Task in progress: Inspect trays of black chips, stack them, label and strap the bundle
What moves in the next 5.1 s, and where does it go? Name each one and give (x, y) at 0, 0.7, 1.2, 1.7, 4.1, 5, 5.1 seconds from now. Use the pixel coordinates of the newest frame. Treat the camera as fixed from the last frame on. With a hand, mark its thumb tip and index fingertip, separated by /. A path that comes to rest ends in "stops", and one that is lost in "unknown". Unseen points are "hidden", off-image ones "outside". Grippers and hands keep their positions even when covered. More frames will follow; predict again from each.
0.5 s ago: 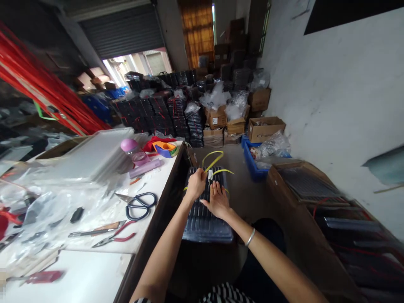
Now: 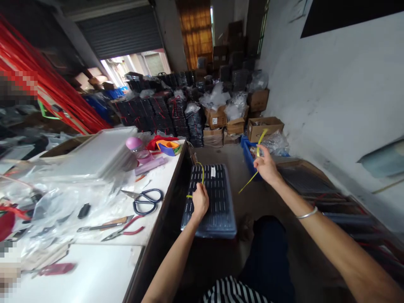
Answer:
yellow plastic strap: (203, 175) (207, 174) (209, 177) (206, 191) (207, 182) (208, 189) (208, 191)
left hand: (204, 187)/(204, 188) (206, 190)/(209, 191) (206, 190)/(210, 190) (209, 190)/(209, 192) (206, 181)/(206, 186) (209, 202)/(213, 199) (208, 207)/(214, 205)
right hand: (256, 163)/(253, 147) (205, 173)/(205, 175) (205, 174)/(206, 172) (184, 206)/(186, 201) (206, 235)/(206, 235) unknown

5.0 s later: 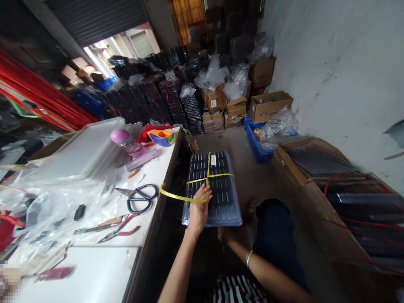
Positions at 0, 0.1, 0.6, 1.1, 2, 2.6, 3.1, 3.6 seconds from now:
stack of clear trays of black chips: (212, 189) (212, 189) (218, 189) (219, 191) (217, 190) (217, 190) stops
yellow plastic strap: (208, 179) (208, 181) (213, 179) (216, 185) (216, 190) (220, 192) (223, 203) (224, 218)
left hand: (209, 194)/(213, 190) (209, 199)/(215, 196) (219, 198)/(224, 194) (227, 206)/(231, 201) (211, 153)/(207, 153) (211, 153)/(207, 153) (219, 209)/(221, 194) (223, 204)/(220, 190)

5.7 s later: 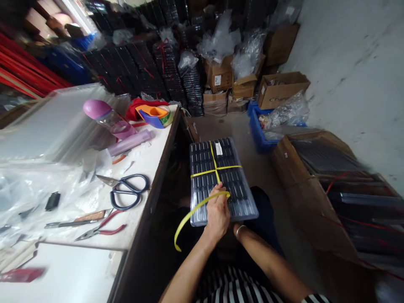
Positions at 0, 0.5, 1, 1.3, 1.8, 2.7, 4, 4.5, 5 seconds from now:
yellow plastic strap: (217, 175) (217, 175) (220, 189) (224, 192) (227, 187) (229, 167) (221, 206) (223, 215) (222, 203)
left hand: (225, 196)/(231, 196) (226, 196)/(229, 199) (224, 198)/(229, 198) (224, 173)/(224, 169) (222, 172)/(219, 170) (224, 162)/(219, 162) (237, 228)/(238, 238) (232, 256)/(239, 256) (229, 230)/(234, 235)

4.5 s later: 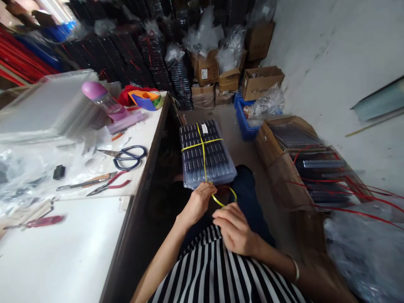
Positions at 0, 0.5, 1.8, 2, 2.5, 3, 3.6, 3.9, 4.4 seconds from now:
yellow plastic strap: (205, 165) (205, 162) (205, 154) (205, 155) stops
left hand: (213, 192)/(219, 194) (210, 177)/(214, 181) (206, 156)/(209, 166) (208, 165)/(207, 164) (209, 171)/(213, 170) (210, 174)/(212, 178) (204, 175)/(211, 174) (207, 175)/(211, 173) (207, 175)/(212, 174)
right hand: (230, 211)/(220, 210) (218, 198)/(213, 200) (215, 179)/(208, 186) (214, 178)/(209, 185) (213, 179)/(209, 185) (216, 174)/(211, 175) (209, 178)/(207, 181) (224, 184)/(216, 177) (215, 175)/(211, 176)

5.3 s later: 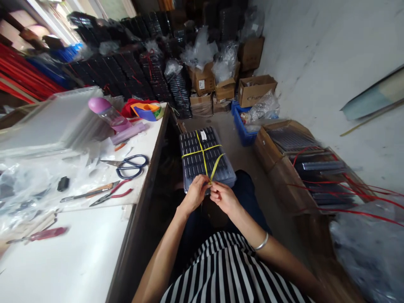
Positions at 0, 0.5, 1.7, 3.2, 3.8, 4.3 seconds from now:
left hand: (208, 184)/(210, 185) (205, 180)/(204, 185) (216, 182)/(215, 184) (208, 182)/(211, 182) (209, 182)/(207, 183) (211, 192)/(213, 198)
right hand: (211, 183)/(212, 188) (214, 185)/(216, 186) (215, 176)/(211, 178) (213, 179)/(210, 181) (214, 176)/(210, 182) (210, 174)/(208, 177)

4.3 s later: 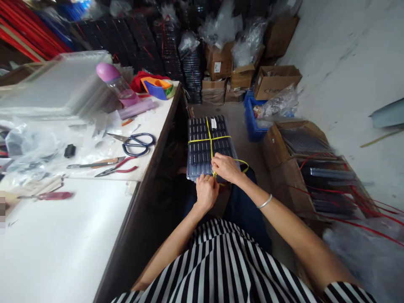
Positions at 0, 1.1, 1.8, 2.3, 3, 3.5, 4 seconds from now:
yellow plastic strap: (212, 153) (211, 154) (213, 165) (214, 162) stops
dark blue-handled scissors: (133, 142) (133, 142) (133, 142) (142, 158) (250, 204) (252, 211) (249, 209)
left hand: (215, 182)/(216, 188) (214, 178)/(211, 187) (216, 185)/(217, 189) (215, 193)/(217, 191) (244, 184)/(242, 185) unknown
right hand: (216, 164)/(213, 167) (215, 160)/(215, 163) (204, 157)/(200, 158) (149, 169)/(142, 158) (262, 203)/(243, 198) (262, 205)/(244, 202) (255, 202)/(241, 203)

